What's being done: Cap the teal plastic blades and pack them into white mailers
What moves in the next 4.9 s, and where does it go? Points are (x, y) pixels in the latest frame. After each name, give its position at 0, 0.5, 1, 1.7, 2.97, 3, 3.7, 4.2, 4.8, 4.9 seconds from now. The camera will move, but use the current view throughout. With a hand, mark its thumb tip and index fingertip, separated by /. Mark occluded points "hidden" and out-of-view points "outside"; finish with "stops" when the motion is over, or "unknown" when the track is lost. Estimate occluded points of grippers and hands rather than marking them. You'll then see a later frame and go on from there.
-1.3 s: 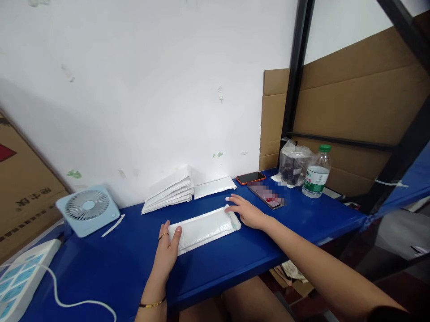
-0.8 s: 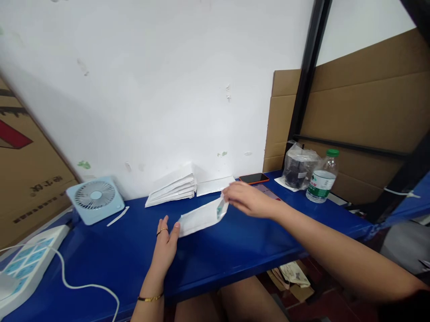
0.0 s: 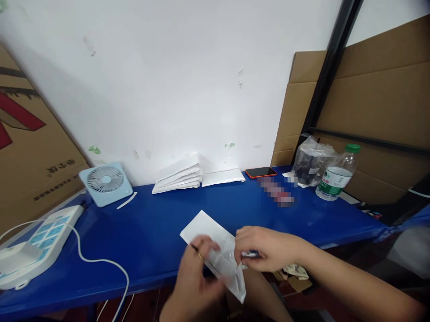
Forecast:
white padded mailer: (215, 249) (209, 228) (209, 228) (231, 161) (223, 173) stops
white padded mailer: (177, 166) (177, 166) (177, 166) (177, 166) (169, 188) (170, 189) (179, 168) (177, 178) (156, 175) (169, 172)
bunch of teal plastic blades: hidden hidden hidden hidden hidden hidden (215, 200) (221, 193) stops
left hand: (225, 268)/(219, 245) (208, 272)/(215, 259) (209, 268)/(216, 259) (193, 186)/(187, 180) (158, 184)/(165, 179) (160, 183)/(165, 179) (196, 170)/(186, 161) (182, 172)/(175, 166) (171, 174)/(161, 165) (182, 180)/(171, 167)
right hand: (249, 259)/(241, 269) (231, 256)/(226, 257) (224, 260)/(224, 255) (247, 156)/(246, 158) (202, 188)/(197, 189) (205, 188)/(199, 186) (215, 189)/(211, 195) (221, 184)/(223, 191) (231, 185)/(234, 191) (229, 186)/(231, 192)

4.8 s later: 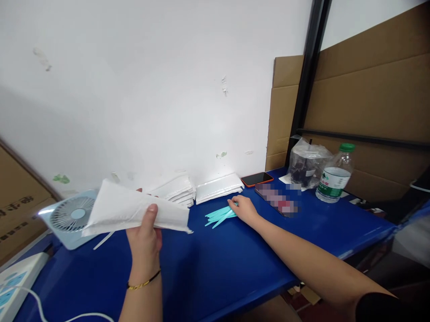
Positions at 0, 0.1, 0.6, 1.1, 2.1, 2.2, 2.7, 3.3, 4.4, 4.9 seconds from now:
white padded mailer: (136, 210) (153, 203) (145, 260) stops
bunch of teal plastic blades: (220, 216) (219, 216) (218, 228) (221, 235) stops
left hand: (155, 204)/(143, 194) (171, 209)/(156, 193) (206, 232)/(204, 214) (214, 219)/(213, 220) (214, 219)/(211, 221) (211, 218)/(208, 221) (222, 227)/(218, 226) (218, 223)/(217, 226) (218, 225)/(215, 222) (211, 222)/(209, 222)
right hand: (229, 201)/(233, 208) (228, 202)/(230, 208) (225, 214)/(226, 216) (228, 214)/(227, 212) (234, 214)/(235, 215) (236, 213)/(237, 214) (238, 224)/(242, 222) (235, 216)/(239, 216) (232, 212)/(232, 212) (236, 211)/(239, 211)

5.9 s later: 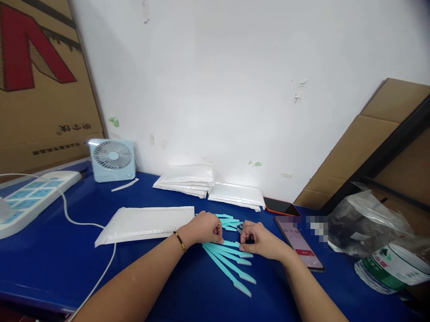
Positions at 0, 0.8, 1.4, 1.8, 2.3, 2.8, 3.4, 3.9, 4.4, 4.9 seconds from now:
bunch of teal plastic blades: (227, 250) (227, 250) (227, 250) (227, 250) (227, 250) (227, 250) (244, 221) (238, 226) (234, 237) (230, 248)
teal plastic blade: (228, 273) (228, 273) (228, 273) (228, 273) (228, 273) (235, 261) hidden hidden hidden hidden
teal plastic blade: (234, 267) (234, 267) (234, 267) (234, 267) (241, 234) hidden hidden hidden hidden hidden
left hand: (224, 244)/(219, 240) (224, 247)/(218, 243) (224, 247)/(220, 246) (222, 227)/(218, 222) (222, 233)/(217, 233) (234, 258)/(228, 255) (232, 223)/(227, 231) (228, 233)/(225, 225) unknown
right hand: (240, 249)/(245, 248) (245, 248)/(248, 248) (244, 251)/(247, 248) (252, 232)/(253, 231) (249, 241)/(253, 241) (256, 224)/(253, 226) (265, 225)/(260, 223) (257, 227)/(256, 230) (253, 223)/(251, 224) (254, 224)/(252, 225)

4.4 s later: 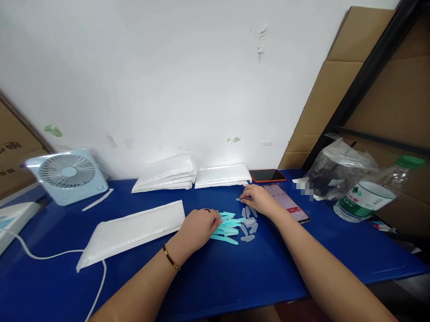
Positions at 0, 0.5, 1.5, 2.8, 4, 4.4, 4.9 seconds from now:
bunch of teal plastic blades: (218, 222) (215, 237) stops
right hand: (242, 199)/(241, 201) (243, 200)/(240, 201) (236, 201)/(234, 201) (234, 213)/(232, 213) (242, 221)/(241, 218) (236, 209)/(234, 209) (243, 213)/(242, 210)

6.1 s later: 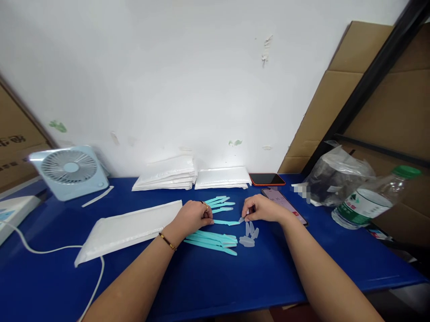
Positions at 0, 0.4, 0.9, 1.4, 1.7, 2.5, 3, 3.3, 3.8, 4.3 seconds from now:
left hand: (213, 223)/(210, 223) (213, 220)/(210, 220) (217, 236)/(214, 234) (213, 222)/(212, 223) (210, 216)/(208, 220) (214, 220)/(211, 220) (217, 219)/(215, 219) (217, 215)/(216, 216) (218, 215)/(217, 213) (218, 220)/(215, 221)
right hand: (246, 221)/(244, 219) (234, 220)/(234, 218) (249, 205)/(246, 206) (251, 208)/(246, 207) (246, 215)/(244, 212) (237, 218)/(236, 213) (229, 218)/(233, 216) (228, 216)/(232, 215) (238, 216)/(236, 214) (234, 218)/(235, 217)

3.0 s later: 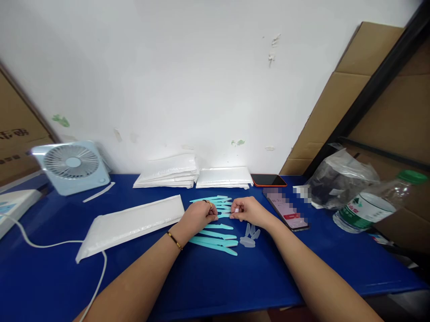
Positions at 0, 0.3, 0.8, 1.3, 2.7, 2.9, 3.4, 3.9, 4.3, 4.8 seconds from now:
left hand: (218, 218)/(216, 218) (219, 215)/(218, 215) (220, 215)/(219, 212) (220, 219)/(217, 220) (217, 223)/(215, 222) (217, 222)/(216, 223) (215, 221)/(214, 222) (217, 218)/(218, 220) (221, 234)/(218, 232) (220, 225)/(216, 229)
right hand: (230, 218)/(234, 216) (230, 215)/(233, 214) (240, 216)/(238, 214) (235, 218)/(236, 217) (238, 220)/(238, 219) (234, 221)/(234, 221) (235, 219)/(234, 220) (234, 218)/(231, 217) (254, 233)/(251, 228) (244, 224)/(243, 222)

